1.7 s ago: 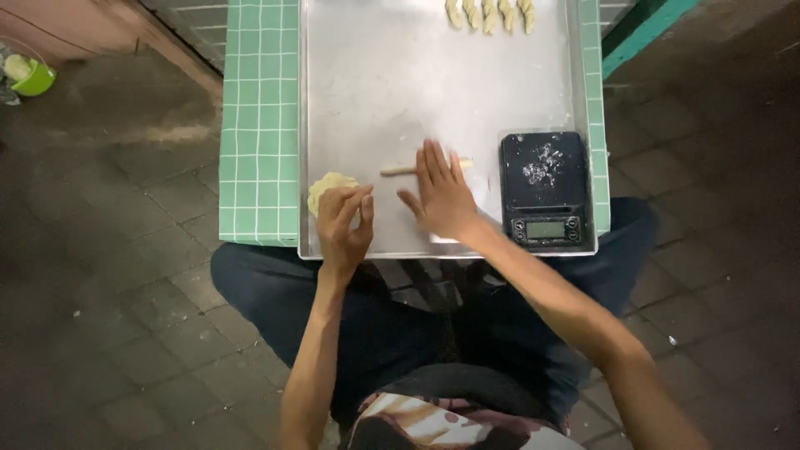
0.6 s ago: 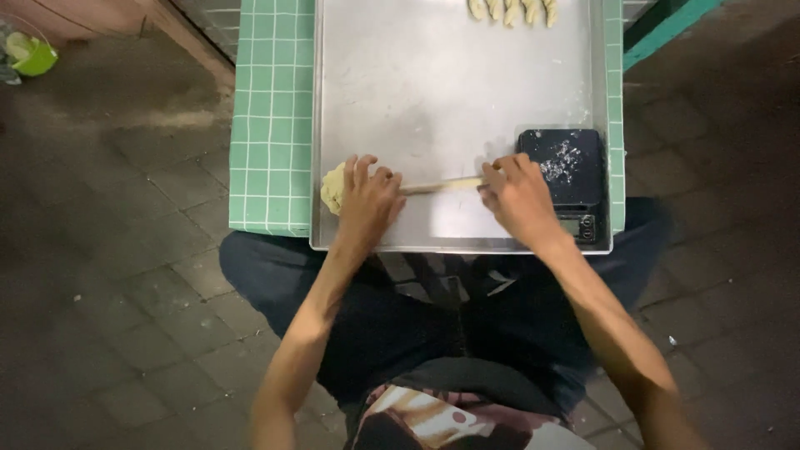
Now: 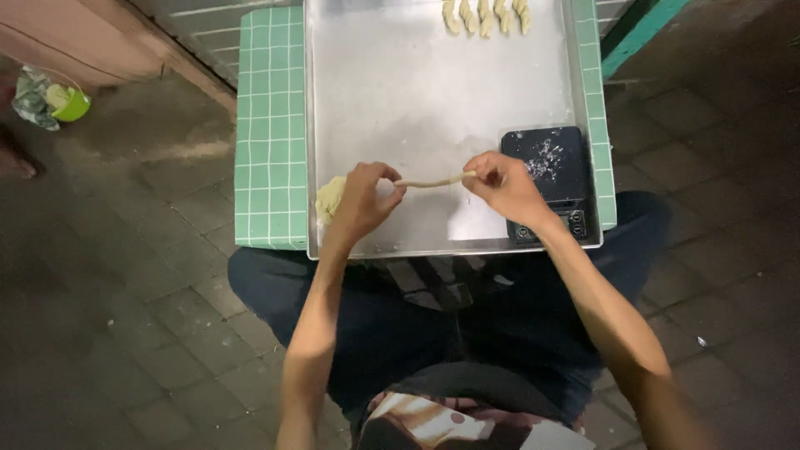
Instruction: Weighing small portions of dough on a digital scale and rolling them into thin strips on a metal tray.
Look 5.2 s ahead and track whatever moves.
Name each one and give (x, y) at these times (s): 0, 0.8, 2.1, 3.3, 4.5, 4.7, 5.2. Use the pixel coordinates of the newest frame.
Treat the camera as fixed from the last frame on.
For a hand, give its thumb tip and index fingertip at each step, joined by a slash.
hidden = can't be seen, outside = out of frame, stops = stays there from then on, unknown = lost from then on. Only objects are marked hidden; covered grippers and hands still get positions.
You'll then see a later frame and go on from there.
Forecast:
thin dough strip: (435, 183) (430, 126) (433, 125) (428, 123) (432, 126) stops
left hand: (403, 191)/(397, 180) (426, 121)/(429, 112) (429, 135)/(435, 116) (429, 129)/(421, 113) (424, 127)/(415, 110) (430, 133)/(429, 123) (429, 137)/(437, 119)
right hand: (466, 185)/(466, 174) (434, 128)/(432, 117) (446, 118)/(441, 105) (442, 132)/(436, 117) stops

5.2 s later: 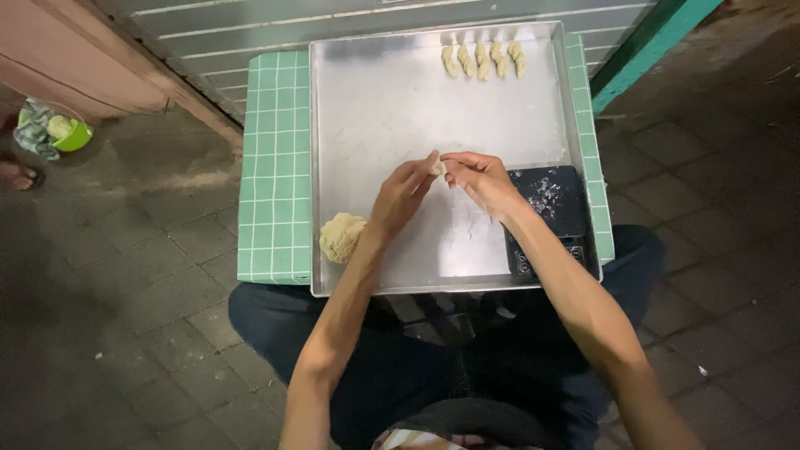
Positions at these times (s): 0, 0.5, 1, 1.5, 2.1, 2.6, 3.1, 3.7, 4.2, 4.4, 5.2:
thin dough strip: (439, 167) (440, 164) (442, 168) (440, 172) (449, 178) (433, 102) (433, 56) (437, 57) (438, 54) (439, 56) (429, 64)
left hand: (435, 175)/(442, 159) (428, 162)/(431, 165) (437, 178)/(437, 174) (431, 168)/(435, 172) (441, 181)/(443, 177) (425, 102)/(419, 88) (426, 54)/(428, 49) (439, 59)/(441, 51) (439, 56)/(439, 44) (433, 57)/(433, 47) (369, 122)/(367, 116)
right hand: (447, 167)/(442, 157) (449, 170)/(445, 156) (445, 171)/(441, 156) (448, 182)/(442, 162) (462, 182)/(447, 174) (439, 120)/(440, 107) (428, 71)/(434, 71) (438, 73)/(438, 77) (446, 75)/(445, 74) (454, 77)/(451, 76) (419, 162)/(411, 160)

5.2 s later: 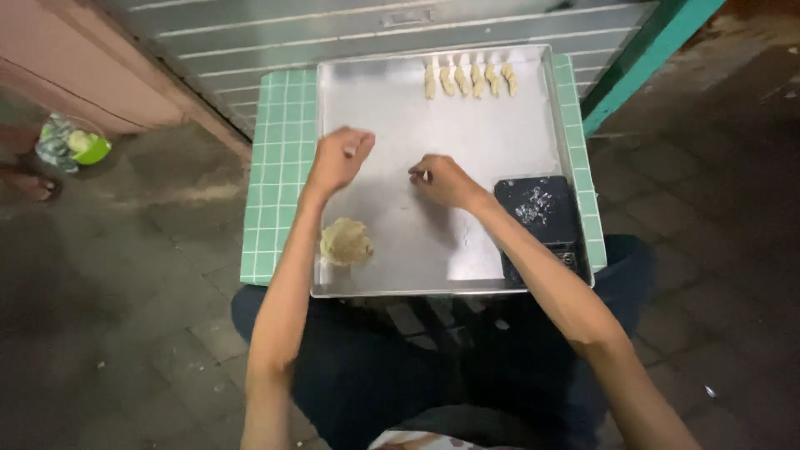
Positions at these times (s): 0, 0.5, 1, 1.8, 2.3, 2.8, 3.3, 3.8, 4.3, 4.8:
left hand: (372, 141)/(370, 136) (355, 259)/(347, 243) (361, 254)/(346, 237) stops
right hand: (418, 178)/(411, 177) (460, 126)/(456, 128) (447, 86)/(439, 80) (445, 79)/(446, 75) (507, 68)/(511, 69) (490, 83)/(495, 74) (465, 81)/(462, 78) (452, 87)/(442, 77) (487, 71)/(490, 73) (489, 82)/(500, 78)

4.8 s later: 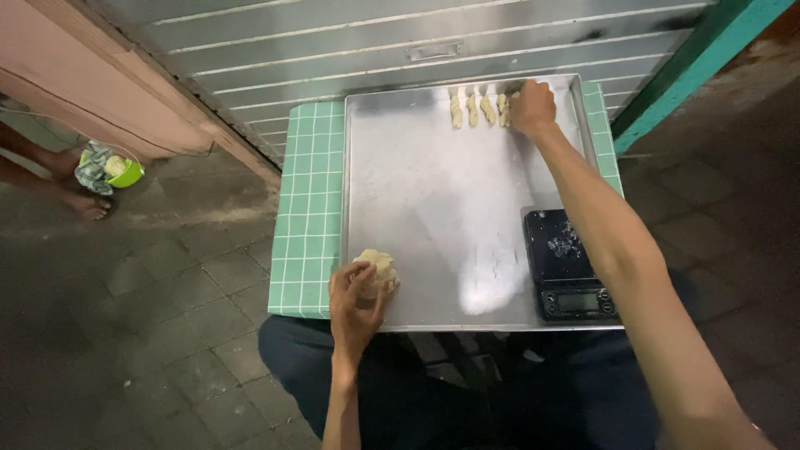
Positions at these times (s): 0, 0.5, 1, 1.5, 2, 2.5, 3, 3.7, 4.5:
left hand: (386, 284)/(376, 267) (387, 284)/(376, 266) (389, 281)/(379, 267) (389, 286)/(377, 268) (386, 286)/(375, 268) (394, 296)/(371, 259) (382, 294)/(378, 249) (387, 292)/(386, 255) (391, 292)/(392, 264)
right hand: (514, 103)/(525, 98) (490, 110)/(494, 105) (488, 105)/(494, 102) (532, 104)/(556, 116) (533, 102)/(546, 111) (438, 217)/(432, 193) (405, 283)/(381, 267) (394, 281)/(390, 269) (397, 275)/(388, 268)

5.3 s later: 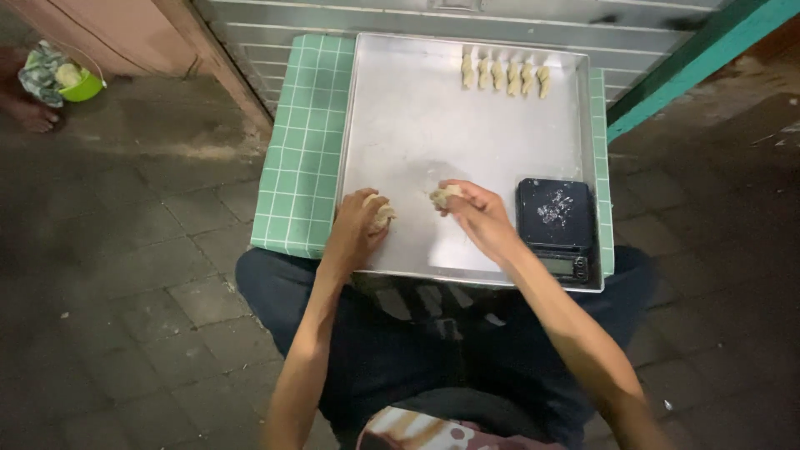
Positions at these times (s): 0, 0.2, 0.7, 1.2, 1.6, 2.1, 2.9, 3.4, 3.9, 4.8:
large dough lump: (376, 214) (377, 216) (375, 218) (375, 216) (372, 220) (378, 217) (372, 230) stops
small dough portion: (445, 195) (481, 201) (560, 208) (561, 210) (561, 210) (564, 211) (489, 241) (485, 241) (489, 255) (481, 227)
left hand: (386, 228)/(390, 203) (391, 228)/(391, 202) (391, 227)/(392, 202) (393, 225)/(390, 193) (390, 222)/(389, 200) (411, 218)/(399, 194) (493, 240)/(495, 223) (477, 236)/(470, 236) (485, 241)/(471, 256) (467, 202)/(486, 209)
right hand: (448, 201)/(439, 183) (493, 204)/(480, 187) (551, 211)/(568, 199) (402, 224)/(392, 208) (400, 222)/(397, 214) (553, 217)/(573, 202) (490, 233)/(495, 223) (481, 240)/(477, 249) (490, 265)/(483, 243) (483, 223)/(472, 235)

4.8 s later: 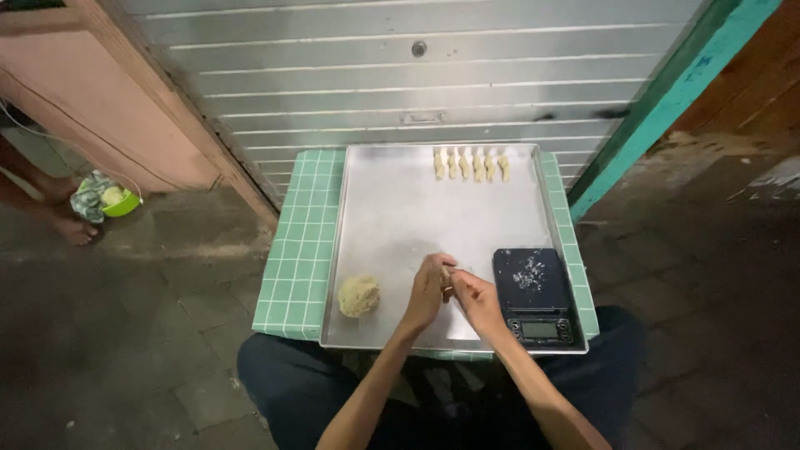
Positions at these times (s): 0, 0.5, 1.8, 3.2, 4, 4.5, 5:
small dough portion: (446, 278) (411, 288) (415, 271) (397, 287) (414, 279) (429, 281) (444, 282)
left hand: (432, 256)/(452, 262) (391, 261)/(404, 291) (409, 256)/(417, 254) (366, 259)/(394, 287) (407, 259)/(407, 260) (403, 263)/(416, 289) (443, 297)/(447, 269)
right hand: (447, 273)/(438, 285) (463, 273)/(457, 270) (455, 280)/(444, 282) (453, 282)/(441, 288) (449, 284)/(439, 291) (445, 283)/(438, 293) (457, 278)/(453, 278)

